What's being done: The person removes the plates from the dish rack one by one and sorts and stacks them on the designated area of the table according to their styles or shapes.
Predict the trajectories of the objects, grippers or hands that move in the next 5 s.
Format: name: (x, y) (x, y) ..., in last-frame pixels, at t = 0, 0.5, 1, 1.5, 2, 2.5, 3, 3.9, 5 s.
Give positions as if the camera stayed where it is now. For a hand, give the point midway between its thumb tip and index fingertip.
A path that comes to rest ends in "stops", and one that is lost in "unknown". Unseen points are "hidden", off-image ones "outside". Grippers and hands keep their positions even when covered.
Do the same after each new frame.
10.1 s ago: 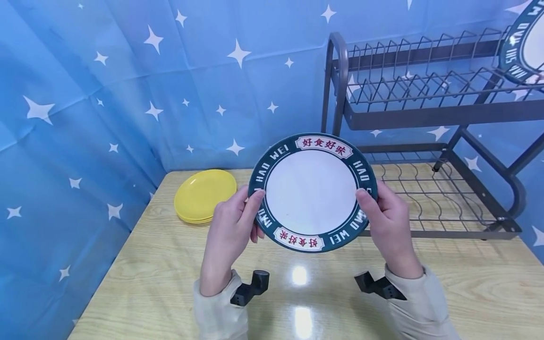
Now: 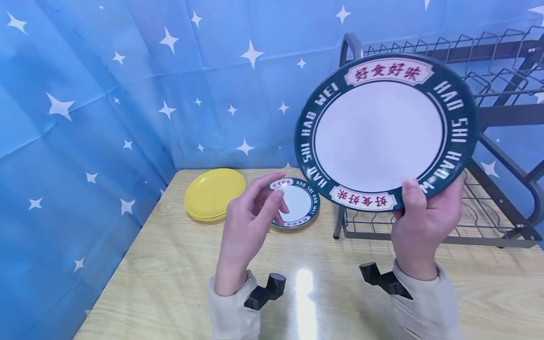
white plate with dark green lettered rim: (382, 134) (327, 157) (313, 161) (303, 168) (298, 172) (298, 177) (292, 184) (283, 184) (285, 192)
left hand: (290, 186) (277, 183) (273, 179) (264, 172) (262, 175) (271, 183) (265, 187) (256, 184) (260, 193)
right hand: (422, 171) (374, 177) (367, 169) (358, 164) (349, 166) (345, 169) (331, 175) (318, 183) (320, 190)

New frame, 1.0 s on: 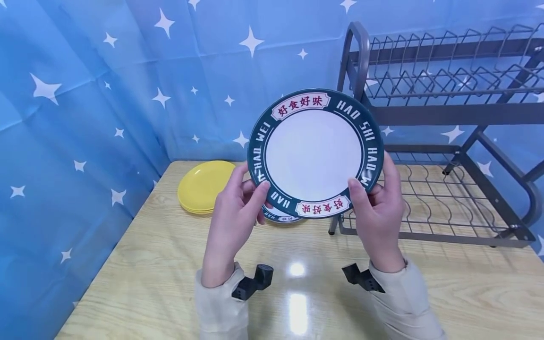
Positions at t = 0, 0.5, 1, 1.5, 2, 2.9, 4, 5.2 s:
white plate with dark green lettered rim: (314, 155) (304, 162) (298, 167) (298, 172) (290, 179) (281, 179) (282, 187) (286, 194)
left hand: (273, 173) (263, 166) (260, 169) (270, 177) (262, 181) (253, 178) (256, 188) (264, 195)
right hand: (371, 165) (361, 160) (351, 162) (346, 165) (331, 171) (317, 179) (318, 186) (318, 201)

